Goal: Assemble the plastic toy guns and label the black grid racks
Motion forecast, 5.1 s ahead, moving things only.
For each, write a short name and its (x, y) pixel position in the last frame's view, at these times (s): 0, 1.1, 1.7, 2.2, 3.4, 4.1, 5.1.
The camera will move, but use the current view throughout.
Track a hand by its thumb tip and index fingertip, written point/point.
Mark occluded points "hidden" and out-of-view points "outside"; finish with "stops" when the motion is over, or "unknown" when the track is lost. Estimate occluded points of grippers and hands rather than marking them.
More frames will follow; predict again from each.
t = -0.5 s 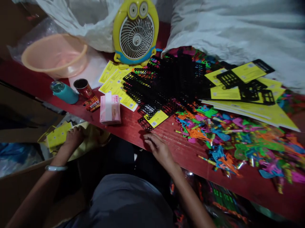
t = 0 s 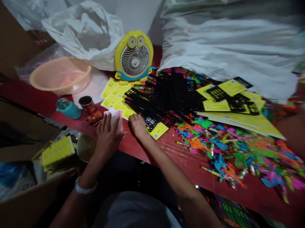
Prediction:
yellow label sticker sheet: (243, 122) hidden (250, 130) (171, 145) (171, 166) (173, 168) (162, 165)
black plastic grid rack: hidden hidden hidden (184, 74) (202, 130) hidden hidden
left hand: (121, 131)/(116, 119) (130, 128)/(130, 117) (182, 98)/(173, 89) (178, 92)/(175, 88) (166, 135)/(163, 127) (167, 143)/(166, 141) (157, 145)/(158, 145)

